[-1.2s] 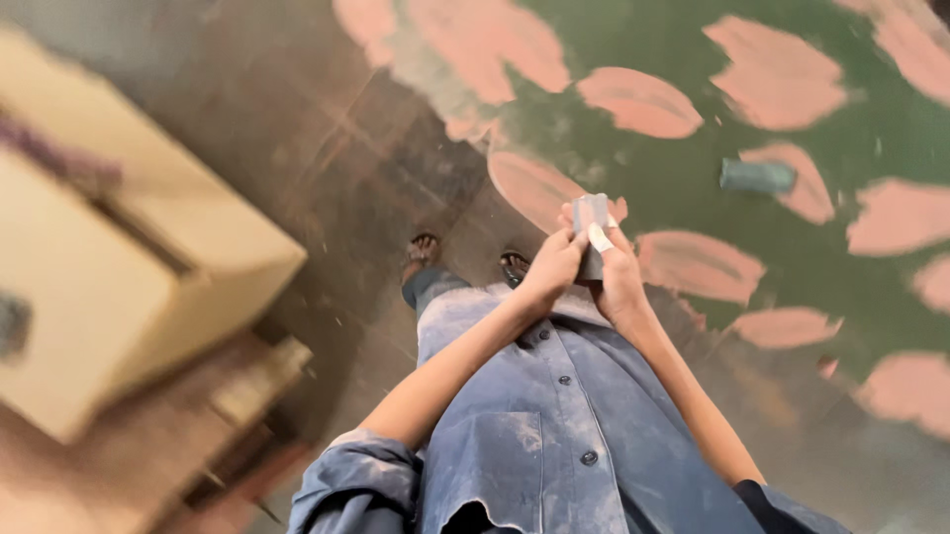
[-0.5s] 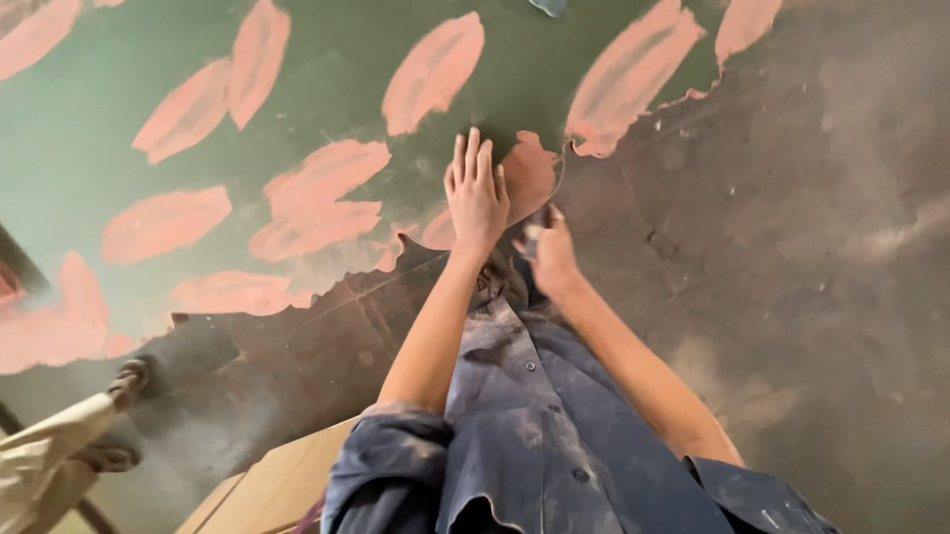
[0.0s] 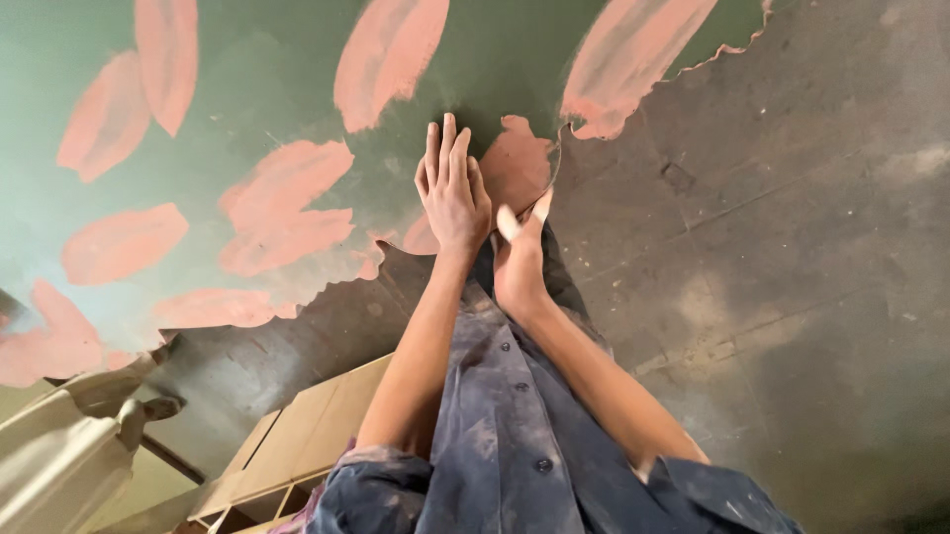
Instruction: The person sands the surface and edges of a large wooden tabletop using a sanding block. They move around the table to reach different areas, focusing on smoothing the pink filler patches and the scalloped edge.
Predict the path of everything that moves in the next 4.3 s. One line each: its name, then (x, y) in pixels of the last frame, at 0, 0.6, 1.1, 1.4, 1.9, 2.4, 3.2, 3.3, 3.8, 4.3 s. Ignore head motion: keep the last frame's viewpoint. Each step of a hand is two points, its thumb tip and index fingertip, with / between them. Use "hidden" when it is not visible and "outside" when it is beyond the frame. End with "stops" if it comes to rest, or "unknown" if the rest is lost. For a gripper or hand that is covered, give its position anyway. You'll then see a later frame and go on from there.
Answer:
left hand: (469, 155)/(464, 122) (473, 163)/(465, 129) (458, 157)/(455, 120) (443, 161)/(442, 118) (447, 150)/(440, 102) (485, 146)/(474, 101) (499, 151)/(485, 107) (498, 153)/(485, 109) (502, 151)/(488, 108) (508, 150)/(492, 107)
right hand: (515, 201)/(542, 167) (507, 199)/(556, 166) (506, 197)/(536, 175) (450, 229)/(455, 204) (476, 196)/(511, 168) (511, 202)/(551, 154) (531, 197)/(558, 144) (528, 199)/(558, 145) (520, 198)/(559, 139) (520, 190)/(561, 135)

